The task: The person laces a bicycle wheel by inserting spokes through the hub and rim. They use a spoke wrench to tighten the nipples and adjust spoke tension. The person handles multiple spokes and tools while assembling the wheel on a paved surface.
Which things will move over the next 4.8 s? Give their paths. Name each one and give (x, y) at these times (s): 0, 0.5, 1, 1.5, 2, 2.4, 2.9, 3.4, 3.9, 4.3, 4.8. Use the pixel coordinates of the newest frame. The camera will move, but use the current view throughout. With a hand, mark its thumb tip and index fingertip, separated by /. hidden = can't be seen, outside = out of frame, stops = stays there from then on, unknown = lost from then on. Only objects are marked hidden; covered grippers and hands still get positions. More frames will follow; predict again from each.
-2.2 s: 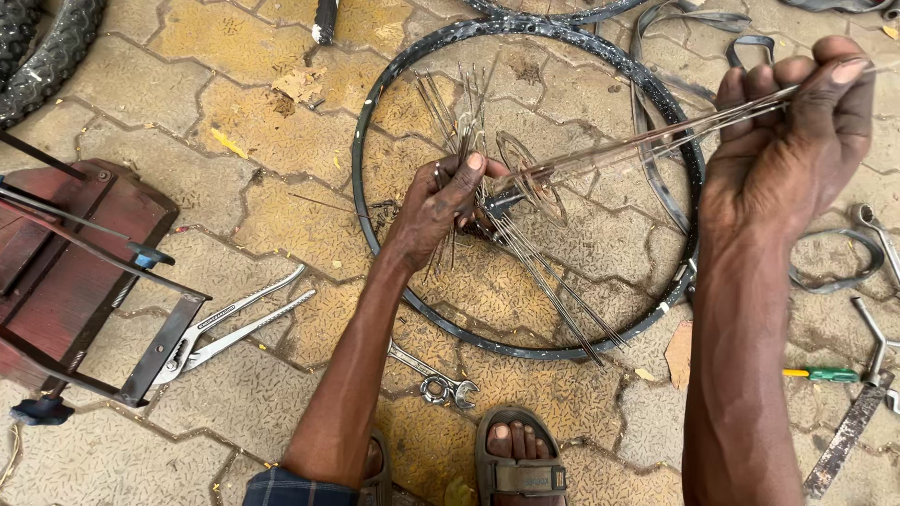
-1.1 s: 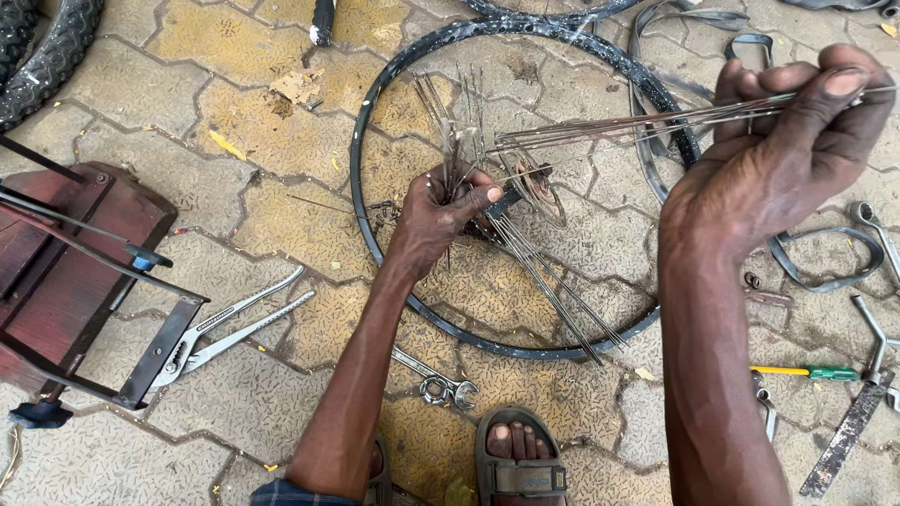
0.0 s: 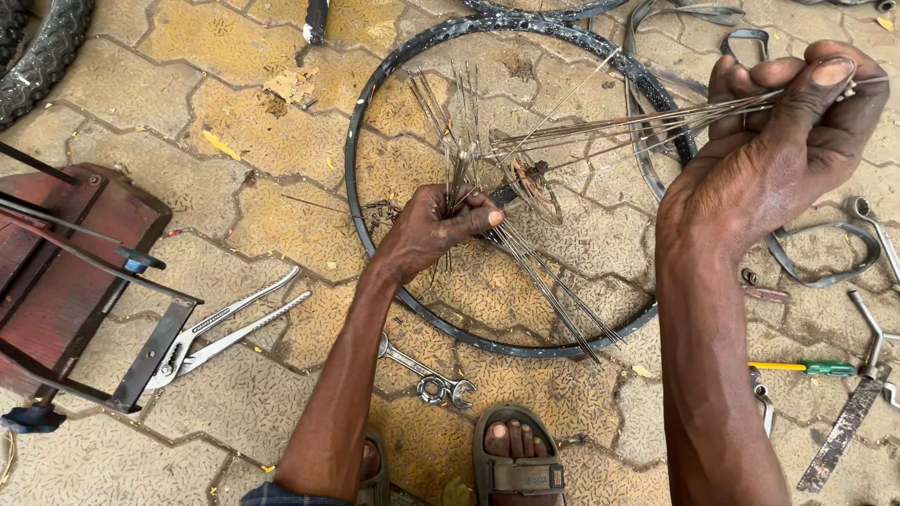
large bundle of metal spokes: (692, 117) (710, 191) (565, 270) (575, 134) (546, 163) (552, 123) (549, 125) (592, 127) (601, 124) (723, 127) (658, 195)
small bundle of metal spokes: (450, 197) (419, 199) (436, 203) (458, 197) (457, 201) (464, 203) (473, 200) (466, 196) (464, 199) (452, 193) (398, 176)
left hand: (497, 223)/(489, 216) (446, 177)/(445, 173) (471, 194)/(468, 182) (499, 198)/(510, 195) (479, 190)/(488, 221) (490, 187)/(495, 220) (498, 192)/(499, 219) (497, 185)/(515, 197) (501, 191)/(516, 202) (488, 188)/(506, 193) (433, 147)/(443, 176)
right hand: (821, 82)/(792, 85) (771, 142)/(764, 138) (537, 241)/(526, 235) (561, 146)/(551, 132) (513, 172)/(504, 154) (504, 155)/(497, 130) (505, 147)/(499, 132) (547, 122)/(532, 108) (555, 121)/(544, 113) (828, 63)/(819, 52) (670, 124)/(668, 112)

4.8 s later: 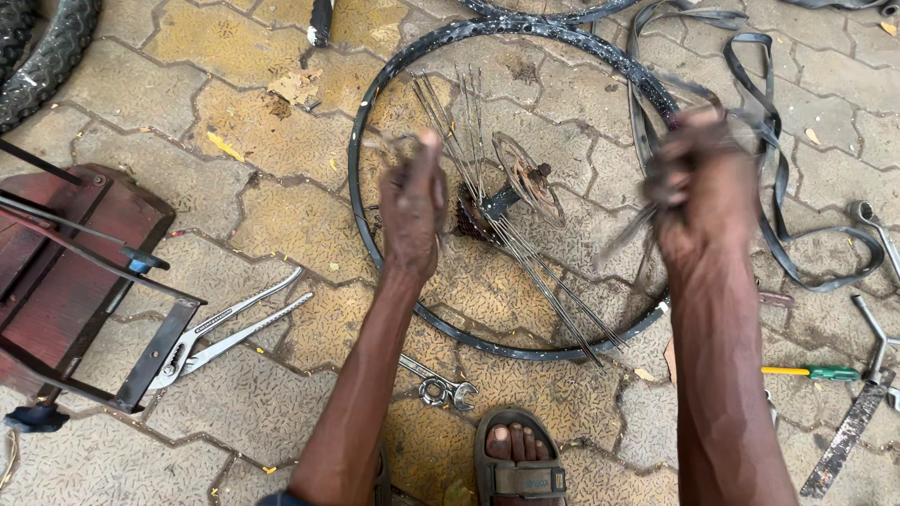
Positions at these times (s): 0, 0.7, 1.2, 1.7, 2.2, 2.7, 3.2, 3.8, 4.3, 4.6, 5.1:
bicycle hub with sprockets and brake disc: (502, 201) (502, 201) (502, 201) (502, 201) (502, 201) (502, 201) (515, 186) (562, 157) hidden (681, 186) hidden
large bundle of metal spokes: (668, 197) (594, 173) (743, 176) (698, 163) (590, 183) (597, 161) (590, 157) (596, 170) (667, 186) stops
single metal spoke: hidden hidden (348, 190) (419, 115) hidden hidden hidden hidden hidden hidden hidden
single metal spoke: hidden hidden hidden hidden hidden hidden hidden hidden hidden (676, 110) (641, 129)
left hand: (443, 147)/(453, 176) (658, 335)/(702, 264) (377, 245)/(402, 244) (411, 162)/(419, 167) (510, 161)/(513, 145) (477, 126)/(472, 164) (487, 137)/(483, 154) (476, 46)/(466, 80) outside/(541, 57) outside/(569, 32) outside
right hand: (682, 125)/(679, 113) (588, 165)/(575, 133) (721, 156)/(738, 149) (671, 161)/(651, 155) (552, 209)/(535, 191) (597, 181)/(595, 163) (590, 180)/(591, 178) (601, 185)/(604, 184) (661, 158)/(643, 158) (625, 200)/(627, 198) (605, 259)/(598, 241)

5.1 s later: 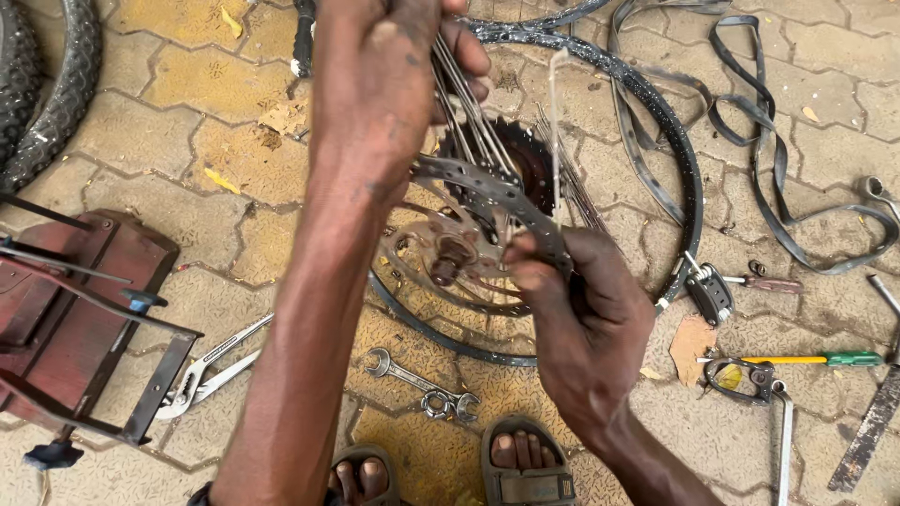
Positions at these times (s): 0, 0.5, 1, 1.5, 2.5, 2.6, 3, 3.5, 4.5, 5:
bicycle hub with sprockets and brake disc: (478, 211) hidden (427, 222) (421, 218) (429, 220) (429, 222) (426, 222) (431, 214) (440, 220) (440, 218)
single metal spoke: (555, 141) (496, 263) (477, 280) (478, 278) (437, 343) (431, 350) (433, 368) (444, 330) (436, 304) (445, 309)
left hand: outside/(462, 1) (204, 1)/(339, 3) (120, 36)/(229, 60) (62, 24)/(208, 80) (54, 34)/(224, 79) (62, 41)/(225, 83) (72, 43)/(233, 83) (92, 50)/(245, 86) (96, 54)/(238, 81) (100, 46)/(250, 90)
right hand: (537, 267)/(533, 250) (536, 282)/(524, 269) (519, 302)/(506, 290) (515, 306)/(505, 293) (467, 413)/(444, 390) (454, 420)/(431, 399) (448, 403)/(435, 386) (460, 385)/(447, 350) (455, 342)/(443, 328) (479, 334)/(475, 320)

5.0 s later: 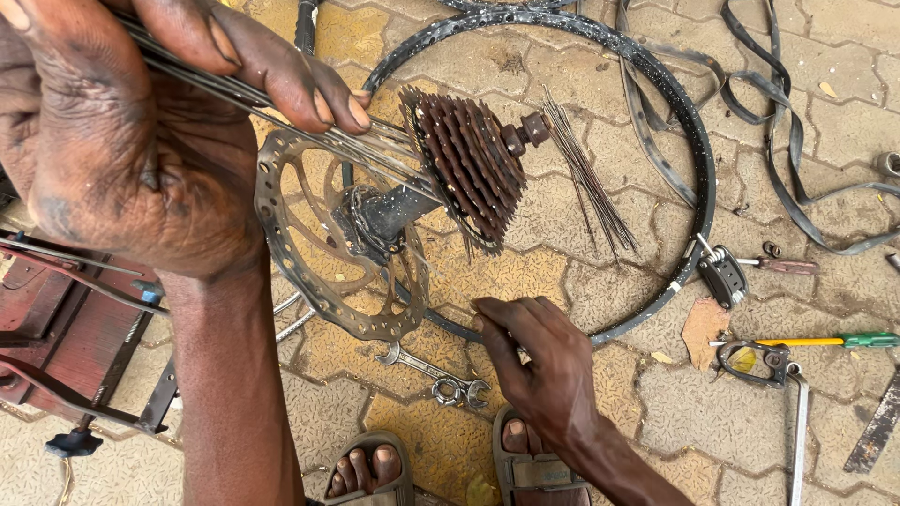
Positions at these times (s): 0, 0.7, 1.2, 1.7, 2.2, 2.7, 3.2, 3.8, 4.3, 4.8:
single metal spoke: (447, 302) (444, 304) (451, 299) (440, 265) hidden hidden hidden hidden hidden hidden
single metal spoke: hidden hidden hidden hidden hidden hidden hidden (486, 310) (479, 319) (453, 291)
left hand: (64, 47)/(224, 85) (55, 46)/(219, 85) (59, 53)/(216, 81) (79, 50)/(224, 75) (87, 51)/(228, 68) (92, 58)/(222, 69) (83, 54)/(215, 58) (100, 61)/(220, 58) (97, 59)/(214, 48) (107, 60)/(230, 64)
right hand: (482, 326)/(478, 312) (476, 347)/(462, 335) (482, 339)/(473, 317) (473, 283)/(455, 275) (479, 283)/(477, 271) (586, 198)/(601, 197) (650, 207)/(642, 206) (526, 345)/(520, 330) (530, 357)/(517, 342) (470, 341)/(461, 321)

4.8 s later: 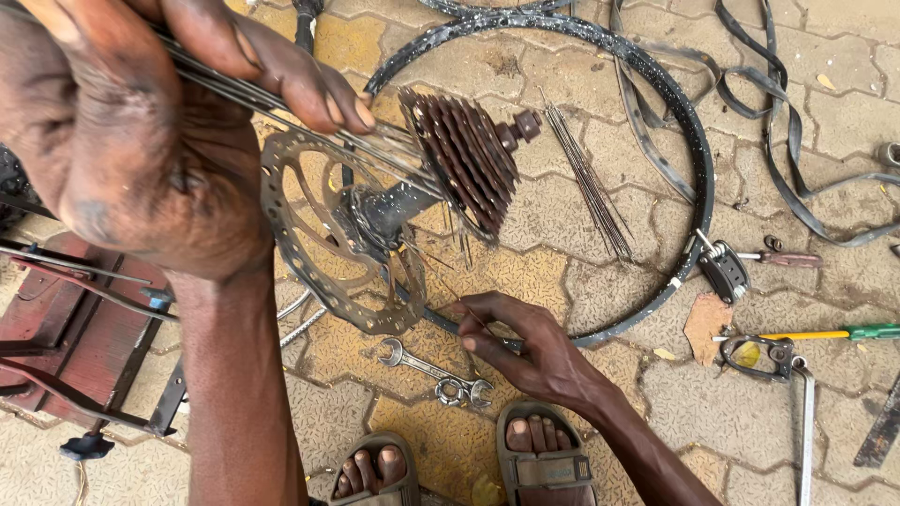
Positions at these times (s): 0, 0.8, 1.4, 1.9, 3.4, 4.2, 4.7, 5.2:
single metal spoke: (453, 291) (426, 270) (429, 263) (429, 256) hidden hidden hidden hidden
single metal spoke: hidden hidden hidden hidden (485, 241) (471, 267) (471, 273) (465, 294)
left hand: (99, 65)/(221, 67) (100, 61)/(227, 65) (106, 58)/(232, 60) (109, 60)/(208, 47) unknown
right hand: (471, 340)/(461, 320) (468, 299)/(437, 261) (473, 298)/(449, 271) (482, 285)/(455, 264) (536, 262)/(529, 238) (516, 305)/(508, 284) (524, 312)/(517, 286) (515, 327)/(504, 307)

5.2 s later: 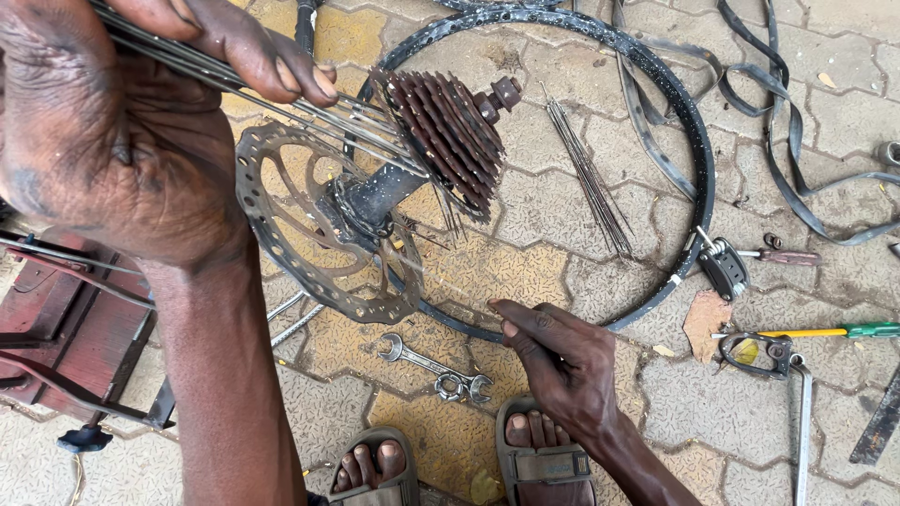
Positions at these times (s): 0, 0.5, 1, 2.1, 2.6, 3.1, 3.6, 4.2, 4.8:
single metal spoke: (464, 294) (453, 287) (446, 284) (431, 283) (434, 246) hidden hidden hidden hidden
right hand: (514, 326)/(503, 306) (499, 331)/(491, 304) (482, 325)/(474, 309) (442, 323)/(435, 305) (444, 282)/(447, 257) (435, 277)/(427, 248) (449, 288)/(446, 286) (459, 315)/(468, 312) (540, 314)/(566, 228)

